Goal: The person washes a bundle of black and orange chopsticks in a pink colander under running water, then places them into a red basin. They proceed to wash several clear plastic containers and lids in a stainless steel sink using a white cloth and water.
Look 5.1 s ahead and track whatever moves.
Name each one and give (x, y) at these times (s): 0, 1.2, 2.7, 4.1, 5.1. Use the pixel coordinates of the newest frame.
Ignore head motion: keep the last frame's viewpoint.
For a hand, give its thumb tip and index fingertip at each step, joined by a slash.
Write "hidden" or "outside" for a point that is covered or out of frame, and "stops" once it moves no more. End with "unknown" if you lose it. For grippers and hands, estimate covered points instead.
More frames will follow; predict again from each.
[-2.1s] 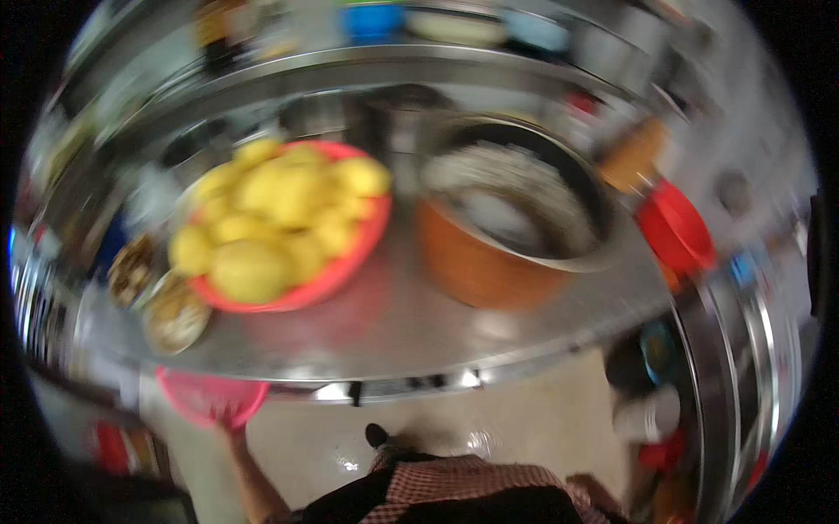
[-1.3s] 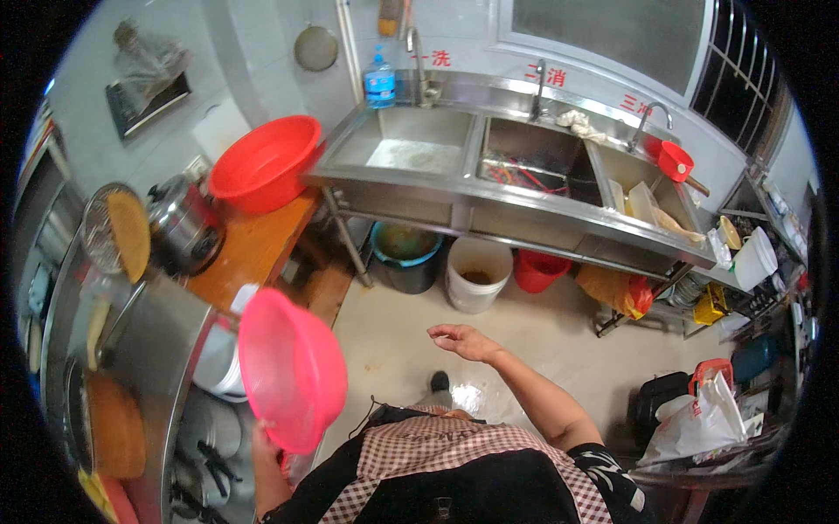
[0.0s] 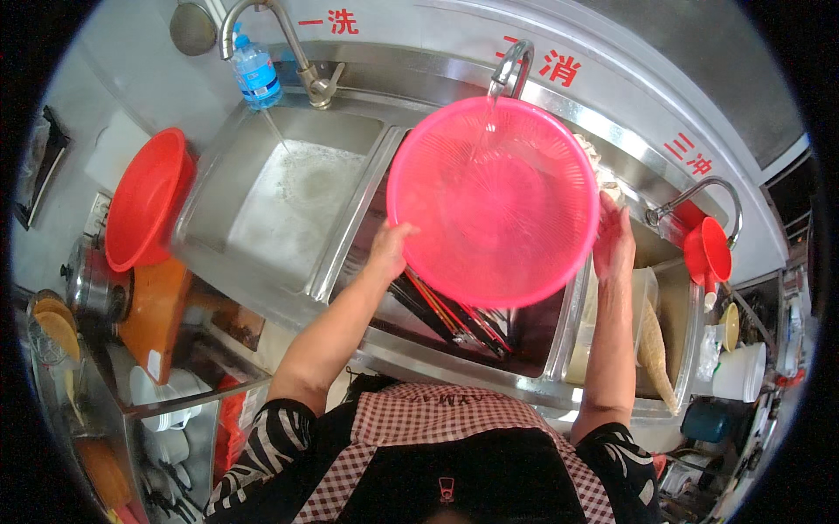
pink plastic colander: (493, 200) (475, 213) (461, 252) (322, 130) (352, 135)
bundle of black and orange chopsticks: (448, 314) (448, 314) (448, 314) (448, 314) (426, 260)
left hand: (414, 226)/(417, 211) (430, 217)/(418, 182) (418, 285)/(410, 279) (276, 193)/(258, 174) (293, 193)/(282, 170)
right hand: (624, 205)/(598, 193) (431, 293)/(423, 254) (490, 297)/(481, 286) (424, 267)/(438, 243) (436, 251)/(441, 241)

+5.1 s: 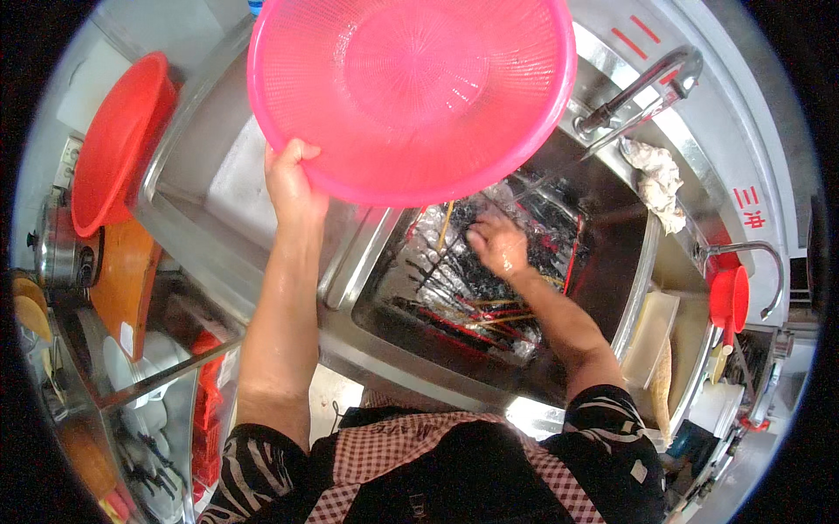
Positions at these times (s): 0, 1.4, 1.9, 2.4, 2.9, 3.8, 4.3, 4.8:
pink plastic colander: (412, 76) (442, 69) (423, 53) (476, 145) (433, 154) (426, 141) (401, 144) (391, 163)
bundle of black and orange chopsticks: (488, 269) (469, 273) (533, 261) hidden hidden (549, 208) (505, 204) (496, 483)
left hand: (311, 147)/(297, 111) (350, 148)/(356, 118) (349, 144)/(357, 111) (390, 218)/(351, 128) (334, 237)/(327, 177) (319, 238)/(313, 191) (296, 250)/(292, 203) (279, 235)/(223, 151)
right hand: (475, 237)/(482, 223) (472, 291)/(484, 233) (520, 243)/(524, 233) (675, 171)/(688, 149) (605, 143)/(605, 90) (432, 306)/(452, 260) (480, 261)/(495, 231) (550, 227)/(570, 194)

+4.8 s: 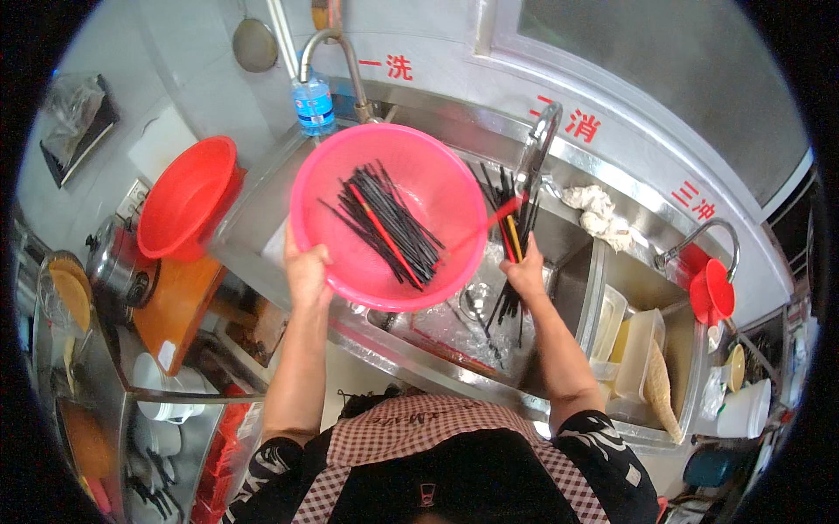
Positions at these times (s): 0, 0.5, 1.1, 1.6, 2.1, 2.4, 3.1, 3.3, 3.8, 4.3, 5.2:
pink plastic colander: (388, 216) (418, 228) (405, 211) (394, 217) (395, 216) (395, 219) (420, 230) (414, 229) (409, 228) (388, 226) (392, 225)
bundle of black and orange chopsticks: (387, 225) (407, 232) (412, 215) (404, 223) (406, 221) (405, 224) (426, 235) (421, 234) (418, 233) (398, 231) (394, 237)
left hand: (328, 252)/(300, 205) (373, 243)/(354, 192) (333, 236)/(317, 196) (317, 246)/(305, 205) (319, 246)/(310, 204) (318, 248)/(308, 209) (342, 243)/(331, 202) (336, 245)/(327, 202) (330, 247)/(322, 207) (312, 253)/(298, 214) (330, 241)/(311, 207)
right hand: (505, 260)/(517, 235) (437, 186)/(455, 147) (562, 217)/(558, 215) (457, 262)/(480, 254) (437, 262)/(436, 259) (453, 303)/(453, 292) (471, 348)/(469, 324) (498, 323)/(517, 295) (469, 338)/(484, 326) (503, 300)/(507, 296) (537, 230)/(541, 245)

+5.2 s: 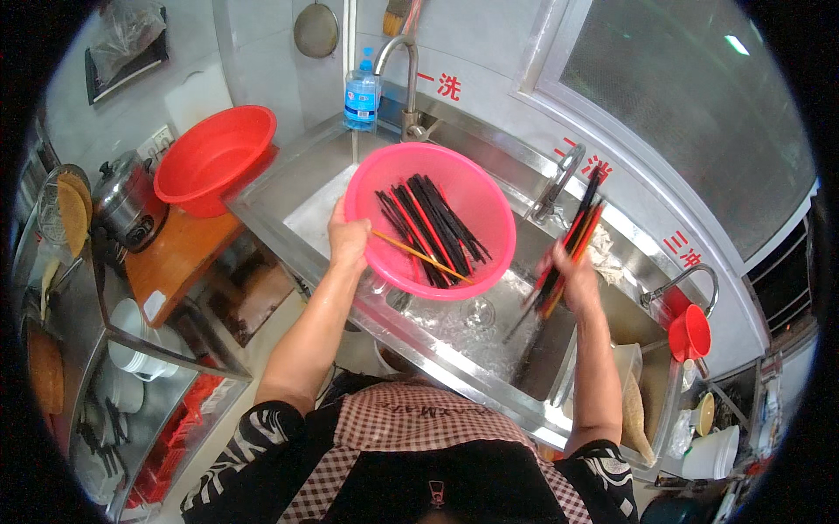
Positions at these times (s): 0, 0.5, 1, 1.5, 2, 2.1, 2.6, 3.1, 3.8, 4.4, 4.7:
pink plastic colander: (429, 220) (429, 229) (398, 233) (414, 239) (412, 240) (431, 237) (385, 229) (223, 218) (196, 127) (219, 165) (219, 169)
bundle of black and orange chopsticks: (429, 231) (428, 238) (398, 245) (411, 256) (423, 254) (444, 254) (391, 239) (244, 228) (202, 138) (222, 175) (225, 179)
left hand: (370, 222)/(358, 188) (370, 226)/(359, 190) (331, 247)/(317, 210) (373, 276)/(387, 272) (412, 263)/(411, 257) (415, 269)/(414, 267) (351, 279)/(351, 262) (208, 270)/(201, 243) (168, 161)/(171, 156) (207, 169)/(203, 182) (216, 162)/(222, 171)
right hand: (556, 243)/(556, 258) (440, 225)/(450, 213) (457, 341)/(457, 336) (523, 222)/(507, 218) (419, 226)/(413, 220) (427, 226)/(421, 219) (392, 228)/(392, 205) (244, 221)/(248, 199) (199, 127)/(206, 123) (223, 153)/(229, 166) (211, 158)/(215, 168)

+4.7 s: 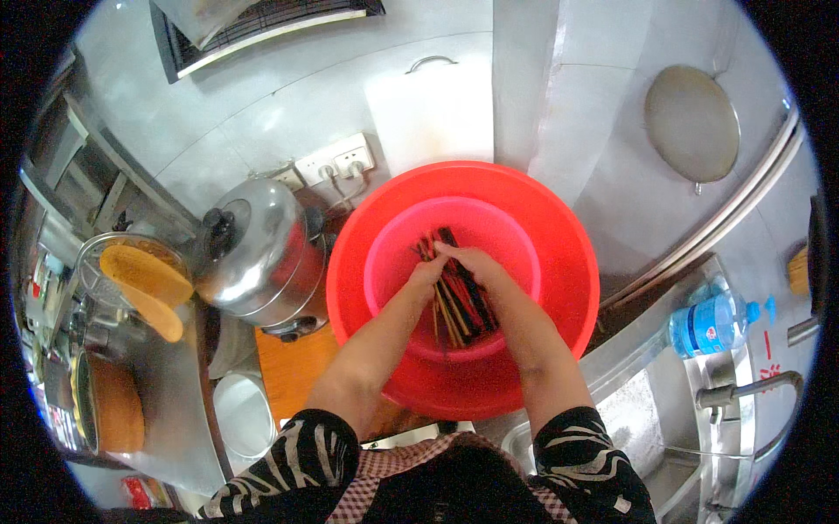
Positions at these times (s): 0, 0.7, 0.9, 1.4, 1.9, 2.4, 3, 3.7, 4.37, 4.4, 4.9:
pink plastic colander: (452, 278) (452, 278) (452, 278) (452, 278) (426, 264) (384, 232) (155, 449) hidden hidden hidden hidden
bundle of black and orange chopsticks: (456, 295) (447, 253) (449, 260) (450, 299) (412, 281) (274, 385) (147, 473) hidden hidden hidden hidden
left hand: (446, 249)/(448, 257) (443, 241)/(431, 223) (392, 241)/(378, 230) (406, 344)/(395, 317) (412, 353)/(412, 330) (332, 431)/(324, 411) outside outside outside outside outside
right hand: (441, 244)/(440, 253) (444, 235)/(454, 221) (513, 220)/(519, 216) (514, 341)/(517, 334) (468, 302)/(461, 308) (359, 350)/(357, 353) (196, 502)/(197, 504) unknown

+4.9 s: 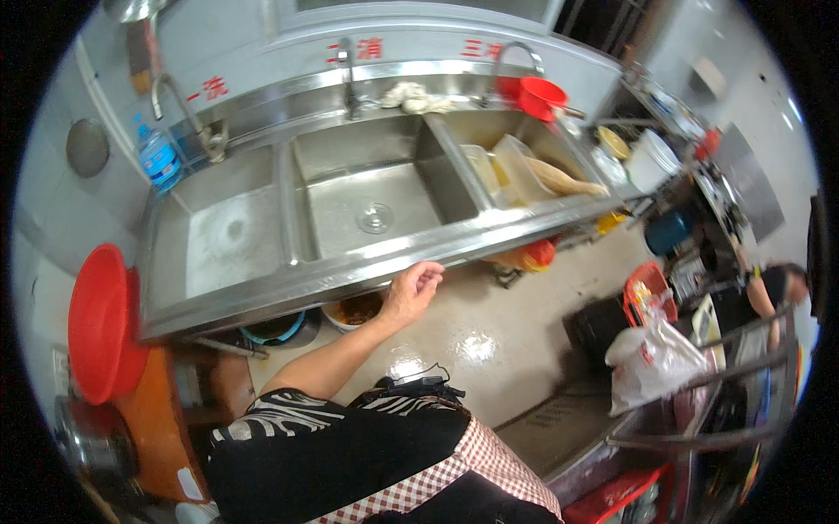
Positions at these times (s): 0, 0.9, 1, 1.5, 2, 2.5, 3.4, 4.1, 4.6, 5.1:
large clear plastic container: (522, 170) (524, 178) (518, 174) (526, 172) (476, 138) (280, 196) (221, 260) (221, 260) (221, 260) hidden
shallow clear plastic container: (480, 170) (480, 170) (480, 170) (480, 170) (480, 170) (480, 170) (470, 187) (531, 144) (314, 181) (233, 240)
left hand: (436, 281)/(439, 272) (378, 243)/(374, 245) (374, 249)/(369, 251) (380, 244)/(373, 246) (443, 186)/(420, 181) (287, 214)/(277, 216) (298, 242)/(267, 246) (297, 238)/(269, 239) (312, 217)/(297, 217) (260, 246)/(239, 259)
right hand: (553, 506)/(546, 506) (529, 197)/(532, 196) (527, 188)/(527, 192) (559, 173)/(557, 174) (519, 171)/(518, 167) (376, 205)/(359, 183) (491, 205)/(492, 208) (531, 172)/(514, 172) (388, 181)/(377, 171) (511, 202)/(513, 198)

